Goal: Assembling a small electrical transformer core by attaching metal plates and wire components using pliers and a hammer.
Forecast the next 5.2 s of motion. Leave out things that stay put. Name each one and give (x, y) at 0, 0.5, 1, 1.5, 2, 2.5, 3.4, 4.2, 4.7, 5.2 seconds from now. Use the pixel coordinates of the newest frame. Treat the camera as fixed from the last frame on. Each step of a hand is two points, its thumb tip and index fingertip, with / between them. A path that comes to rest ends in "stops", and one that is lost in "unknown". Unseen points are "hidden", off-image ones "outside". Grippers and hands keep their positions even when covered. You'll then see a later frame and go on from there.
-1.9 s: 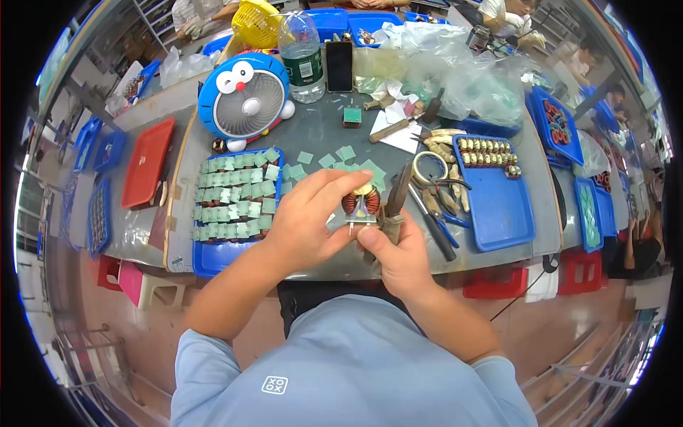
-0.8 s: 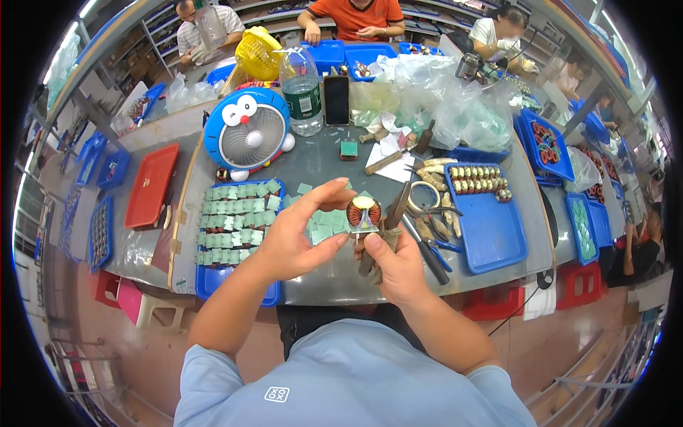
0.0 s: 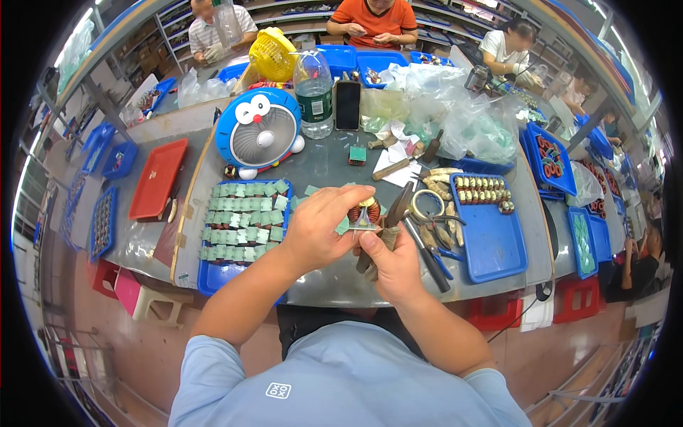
copper coil with green base plate: (365, 213) (366, 214) (354, 210) (366, 195) (367, 187) (363, 190) (334, 199) (322, 198) (325, 195) (328, 192)
pliers with brown wrapped handles: (392, 223) (393, 225) (393, 221) (405, 195) (408, 189) (404, 194) (432, 262) (428, 266) (425, 258) (395, 293)
small hammer with yellow tip: (425, 253) (425, 253) (425, 253) (425, 253) (425, 253) (425, 253) (425, 253) (412, 236) (410, 243) (362, 235)
left hand: (364, 228)/(370, 189) (359, 238)/(367, 193) (355, 230)/(353, 193) (340, 177)/(353, 188) (360, 211)/(357, 163) (358, 214)/(357, 169) (316, 203)/(332, 172) (299, 199)/(318, 172) (301, 179)/(323, 170) (303, 166)/(332, 172)
right hand: (368, 235)/(365, 224) (372, 233)/(368, 225) (370, 235)/(365, 224) (371, 207)/(383, 180) (377, 205)/(384, 170) (376, 208)/(382, 178) (430, 277)/(436, 262) (426, 277)/(428, 257) (412, 272)/(413, 254) (371, 287)/(385, 252)

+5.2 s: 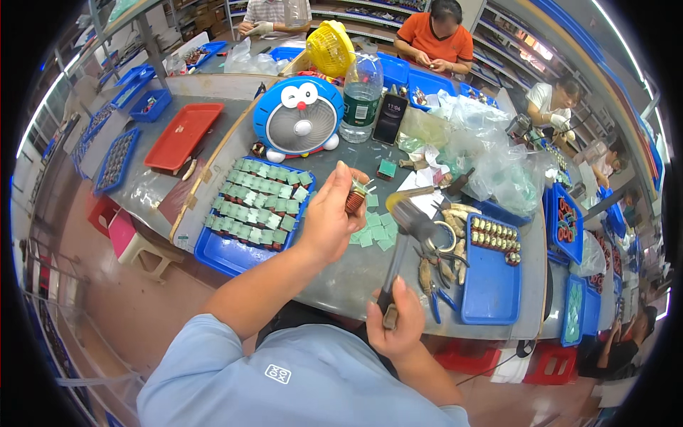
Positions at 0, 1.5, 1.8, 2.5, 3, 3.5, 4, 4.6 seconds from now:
copper coil with green base plate: (355, 199) (327, 229) (333, 218) (360, 254) (367, 270) (369, 271) (360, 266) (358, 253)
pliers with brown wrapped handles: (392, 314) (376, 311) (414, 300) (405, 275) (400, 266) (404, 267) (397, 275) (377, 282)
small hammer with yellow tip: (398, 254) (371, 258) (408, 262) (399, 250) stops
left hand: (338, 166)/(364, 180) (317, 195)/(356, 193) (325, 203)/(346, 193) (367, 271)/(360, 237) (361, 279)/(360, 264) (363, 285)/(364, 259) (356, 273)/(362, 249) (346, 247)/(356, 228)
right hand: (369, 302)/(394, 272) (384, 320)/(391, 285) (404, 314)/(415, 285) (379, 289)/(393, 265) (376, 281)/(378, 265) (376, 283)/(380, 266) (370, 290)/(381, 270) (433, 308)/(446, 291)

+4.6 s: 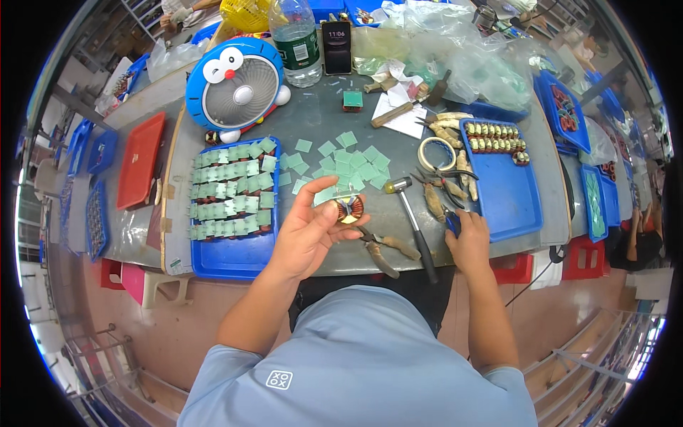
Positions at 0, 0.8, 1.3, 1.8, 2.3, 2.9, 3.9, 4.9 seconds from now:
copper coil with green base plate: (348, 208) (315, 209) (323, 212) (323, 208) (325, 214) (329, 213) (329, 215) (362, 214)
blue-handled wire cutters: (452, 222) (366, 297) (378, 225) (354, 214) (367, 217) (361, 218) (405, 208) (405, 206)
left hand: (332, 207)/(337, 180) (296, 219)/(312, 181) (307, 228)/(321, 181) (328, 234)/(307, 187) (329, 241)/(306, 192) (334, 239)/(312, 187) (333, 243)/(315, 188) (366, 239)/(355, 192)
right hand: (452, 234)/(460, 213) (378, 307)/(363, 297) (378, 244)/(374, 201) (371, 231)/(364, 185) (361, 236)/(367, 207) (369, 237)/(369, 189) (383, 220)/(385, 194) (382, 223)/(378, 193)

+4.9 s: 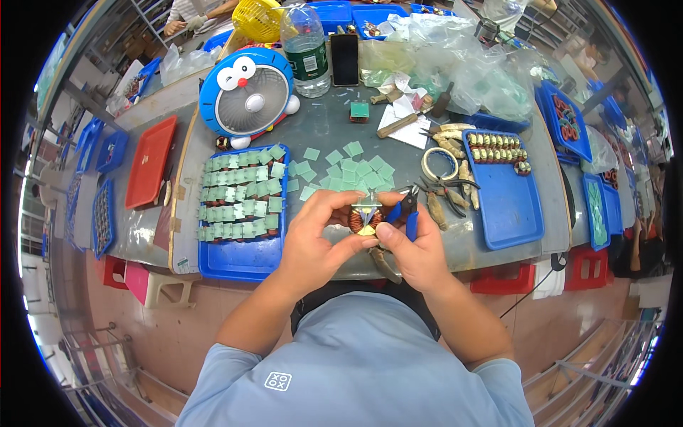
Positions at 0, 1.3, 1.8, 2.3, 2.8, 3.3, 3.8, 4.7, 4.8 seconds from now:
copper coil with green base plate: (366, 218) (363, 224) (334, 221) (340, 231) (321, 218) (322, 220) (319, 226) stops
pliers with brown wrapped handles: (383, 262) (383, 262) (383, 262) (383, 262) (374, 253) (387, 240) (420, 240) (368, 301) (349, 294)
small hammer with yellow tip: (405, 202) (405, 202) (405, 202) (405, 202) (405, 202) (405, 202) (406, 222) (352, 254) (334, 256)
blue-handled wire cutters: (407, 210) (405, 226) (405, 234) (427, 222) (444, 223) stops
left hand: (369, 242)/(359, 197) (368, 248)/(356, 202) (312, 226)/(340, 187) (316, 239)/(335, 198) (297, 203)/(345, 210) (299, 201)/(334, 222) (305, 207)/(330, 223) (300, 195)/(322, 216) (298, 197)/(322, 218)
right hand: (385, 226)/(381, 199) (376, 242)/(380, 205) (362, 252)/(380, 208) (400, 234)/(413, 203) (384, 261)/(392, 239) (389, 249)/(393, 232) (412, 243)/(420, 229) (373, 284)/(361, 251) (373, 285)/(356, 253)

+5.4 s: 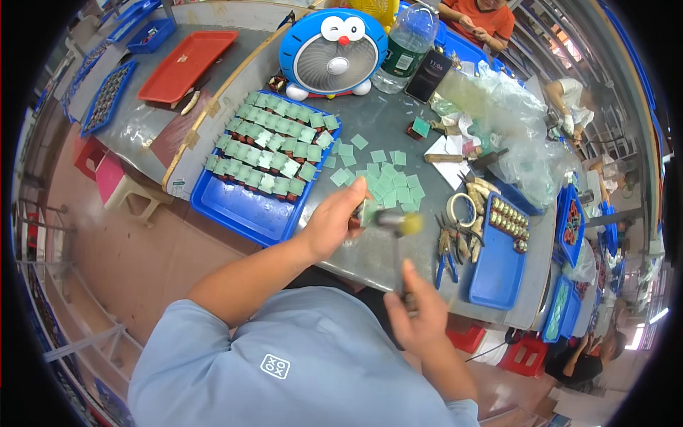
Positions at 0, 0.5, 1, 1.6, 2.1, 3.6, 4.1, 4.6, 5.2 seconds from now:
copper coil with green base plate: (361, 213) (363, 193) (359, 212) (361, 224) (363, 200) (394, 193) (386, 179) (394, 196) (404, 244)
pliers with brown wrapped handles: (410, 303) (437, 275) (427, 295) (422, 289) (419, 270) (424, 289) (437, 277) (432, 275) (442, 266)
small hammer with yellow tip: (397, 258) (418, 257) (419, 259) (419, 256) (414, 249) (407, 232) (415, 263) (418, 254) (417, 255)
left hand: (358, 183)/(369, 212) (349, 182)/(375, 201) (344, 194)/(373, 216) (339, 208)/(362, 218) (370, 211)/(376, 189) (377, 153)/(410, 180) (366, 154)/(395, 152) (395, 219)/(387, 151) (418, 268)/(403, 227)
right hand: (391, 295)/(409, 260) (421, 273)/(433, 258) (411, 288)/(423, 273) (406, 284)/(418, 269) (405, 277)/(421, 259) (399, 272)/(426, 244) (422, 271)/(435, 255) (414, 272)/(426, 257) (395, 262)/(417, 230)

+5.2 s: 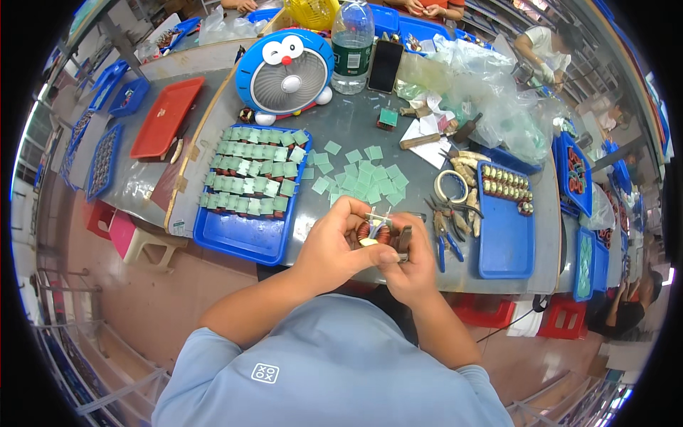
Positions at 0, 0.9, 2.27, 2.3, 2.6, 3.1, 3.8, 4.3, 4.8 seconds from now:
copper coil with green base plate: (374, 232) (367, 240) (203, 223) (199, 222) (199, 214) (205, 217) stops
pliers with brown wrapped handles: (403, 244) (397, 254) (380, 268) (378, 269) (385, 266) hidden hidden (393, 279) (382, 239)
copper coil with bare leads: (523, 208) (523, 208) (523, 208) (523, 208) (523, 208) (526, 209) (511, 210) (350, 234) (335, 236)
left hand: (392, 252)/(372, 216) (360, 256)/(363, 220) (213, 222)/(201, 217) (210, 224)/(198, 220) (205, 216)/(190, 213) (204, 224)/(183, 214) (335, 260)/(330, 243) (357, 247)/(355, 217) (337, 248)/(338, 221)
right hand: (373, 251)/(387, 216) (370, 261)/(379, 227) (365, 273)/(372, 246) (364, 273)/(372, 246) (372, 275)/(379, 249) (521, 210)/(526, 211) (509, 215)/(509, 219) (384, 262)/(382, 254) (383, 259)/(387, 221)

